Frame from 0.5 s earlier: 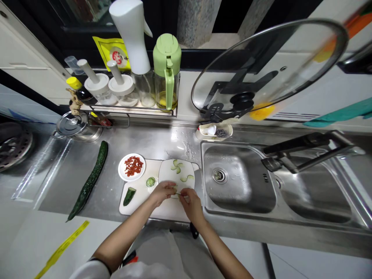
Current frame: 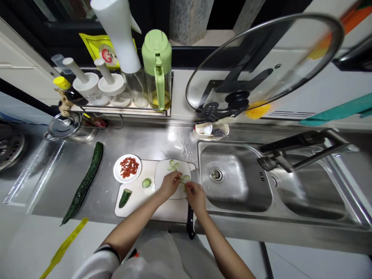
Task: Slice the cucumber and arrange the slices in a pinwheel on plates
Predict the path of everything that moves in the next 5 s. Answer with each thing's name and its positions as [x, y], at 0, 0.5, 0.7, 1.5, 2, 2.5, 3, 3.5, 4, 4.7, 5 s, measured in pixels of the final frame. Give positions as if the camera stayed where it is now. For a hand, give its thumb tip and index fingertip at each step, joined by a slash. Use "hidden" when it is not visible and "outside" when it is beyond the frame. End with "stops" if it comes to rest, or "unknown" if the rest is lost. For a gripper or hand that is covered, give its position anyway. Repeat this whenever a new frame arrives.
thin cucumber slice: [147, 183] [147, 183] [147, 183] [147, 183] [147, 183] [147, 183] [147, 183] [147, 183] [146, 183] [155, 189] [165, 191]
left hand: [180, 179]/[182, 175] [182, 175]/[184, 172] [182, 175]/[184, 172] [183, 175]/[183, 175] [182, 175]/[182, 175] [182, 175]/[182, 176] [176, 175]/[177, 174] [143, 185]/[144, 179] [142, 185]/[145, 181] [153, 190]/[154, 189] [164, 191]/[164, 191]
right hand: [188, 186]/[185, 186] [188, 183]/[186, 181] [188, 182]/[186, 182] [187, 183]/[185, 182] [186, 185]/[183, 180] [186, 185]/[183, 180] [190, 187]/[187, 182] [184, 194]/[181, 189] [182, 195]/[178, 191] [169, 191]/[166, 185] [168, 190]/[166, 191]

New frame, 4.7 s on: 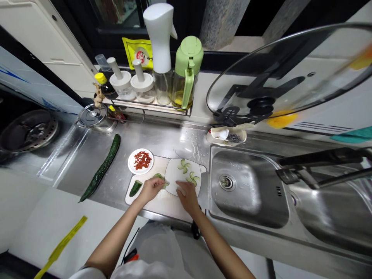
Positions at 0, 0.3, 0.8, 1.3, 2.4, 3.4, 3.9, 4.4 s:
thin cucumber slice: [166, 184] [175, 187] [178, 187] [180, 186] [180, 183] [181, 189] stops
left hand: [164, 185]/[165, 184] [174, 187]/[174, 188] [179, 184]/[177, 183] [179, 183]/[180, 184] [179, 183]/[179, 182] [155, 177]/[157, 173] [152, 181]/[154, 178] [159, 181]/[159, 180]
right hand: [179, 189]/[176, 183] [178, 187]/[176, 188] [181, 188]/[179, 189] [183, 189]/[182, 190] stops

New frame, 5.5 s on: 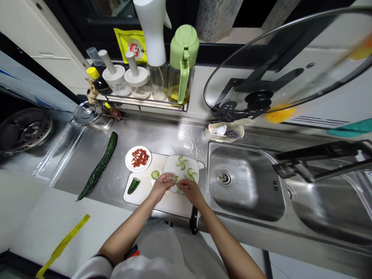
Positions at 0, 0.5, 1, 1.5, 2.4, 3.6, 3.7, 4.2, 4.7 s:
thin cucumber slice: [155, 174] [155, 174] [155, 174] [155, 174] [155, 174] [155, 174] [155, 174] [156, 175] [167, 178]
left hand: [176, 181]/[174, 176] [174, 184]/[176, 181] [172, 183]/[175, 179] [172, 184]/[176, 182] [173, 183]/[175, 185] [152, 177]/[154, 174] [153, 176]/[153, 174] [155, 176]/[155, 176] [166, 180]/[166, 179]
right hand: [179, 184]/[178, 187] [182, 181]/[181, 183] [182, 179]/[181, 184] [181, 179]/[181, 183] [184, 191]/[181, 185] [186, 193]/[184, 190] [186, 194]/[184, 190] [185, 192]/[182, 189] [170, 179]/[168, 175]

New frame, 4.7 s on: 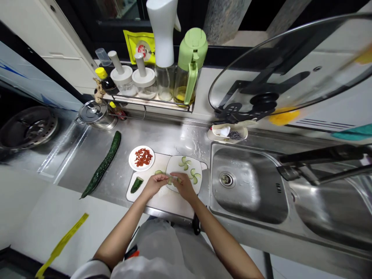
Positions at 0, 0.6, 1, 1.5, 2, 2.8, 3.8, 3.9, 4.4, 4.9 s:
thin cucumber slice: [170, 178] [171, 182] [173, 177] [172, 172] [172, 172] stops
thin cucumber slice: [159, 173] [159, 173] [159, 173] [159, 173] [159, 173] [159, 173] [159, 173] [159, 173] [160, 175] [164, 180]
left hand: [170, 180]/[169, 179] [172, 177]/[172, 179] [172, 175]/[171, 173] [168, 172]/[169, 172] [167, 172]/[168, 168] [169, 173]/[169, 170] [157, 175]/[155, 171] [157, 175]/[156, 171] [157, 175]/[157, 173] [164, 182]/[163, 183]
right hand: [173, 179]/[171, 175] [174, 182]/[172, 183] [178, 178]/[176, 182] [178, 171]/[177, 173] [177, 170]/[177, 170] [178, 179]/[176, 172] [180, 189]/[178, 183] [180, 191]/[178, 185] [179, 193]/[177, 188] [172, 184]/[169, 178]

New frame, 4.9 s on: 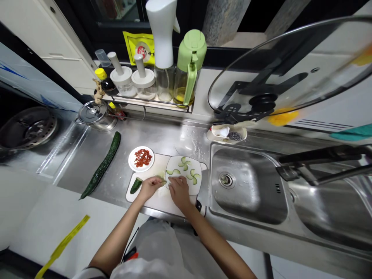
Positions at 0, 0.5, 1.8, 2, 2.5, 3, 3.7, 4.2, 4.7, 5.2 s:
thin cucumber slice: [164, 181] [164, 184] [171, 175] [173, 173] [174, 171] stops
left hand: [164, 183]/[162, 183] [164, 183]/[163, 184] [170, 173]/[170, 172] [171, 170]/[173, 170] [171, 168]/[174, 168] [171, 167]/[174, 167] [171, 167]/[174, 167] [143, 165]/[144, 163] [142, 165]/[143, 164] [146, 167]/[147, 168]
right hand: [171, 185]/[168, 178] [168, 184]/[166, 187] [176, 180]/[174, 180] [177, 176]/[175, 177] [176, 174]/[176, 176] [176, 174]/[176, 175] [176, 174]/[176, 175] [178, 182]/[177, 183] [177, 185]/[176, 185] [178, 185]/[176, 186]

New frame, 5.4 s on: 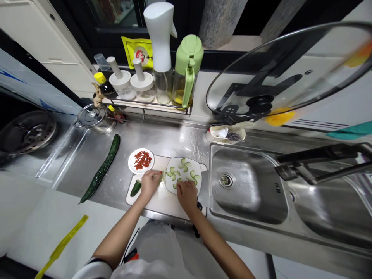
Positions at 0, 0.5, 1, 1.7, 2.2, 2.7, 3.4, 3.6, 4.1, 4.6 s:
red goji berry: [161, 172] [172, 174] [173, 174] [173, 174] [173, 174] [173, 174] [173, 174] [173, 174] [173, 174] hidden
red goji berry: hidden hidden hidden hidden hidden hidden [137, 168] [137, 168] [143, 171] [185, 166]
left hand: [159, 174]/[160, 174] [171, 174]/[173, 177] [170, 175]/[172, 176] [164, 175]/[166, 173] [149, 174]/[149, 172] [136, 171]/[136, 169] [136, 171]/[137, 171] [136, 171]/[137, 171] [142, 171]/[143, 174] [183, 166]/[184, 168]
right hand: [179, 185]/[177, 186] [178, 177]/[176, 177] [176, 175]/[173, 173] [176, 175]/[173, 173] [177, 177]/[175, 173] [178, 180]/[176, 177] [178, 180]/[176, 178] [178, 181]/[176, 178] [180, 180]/[178, 178] [188, 175]/[187, 172]

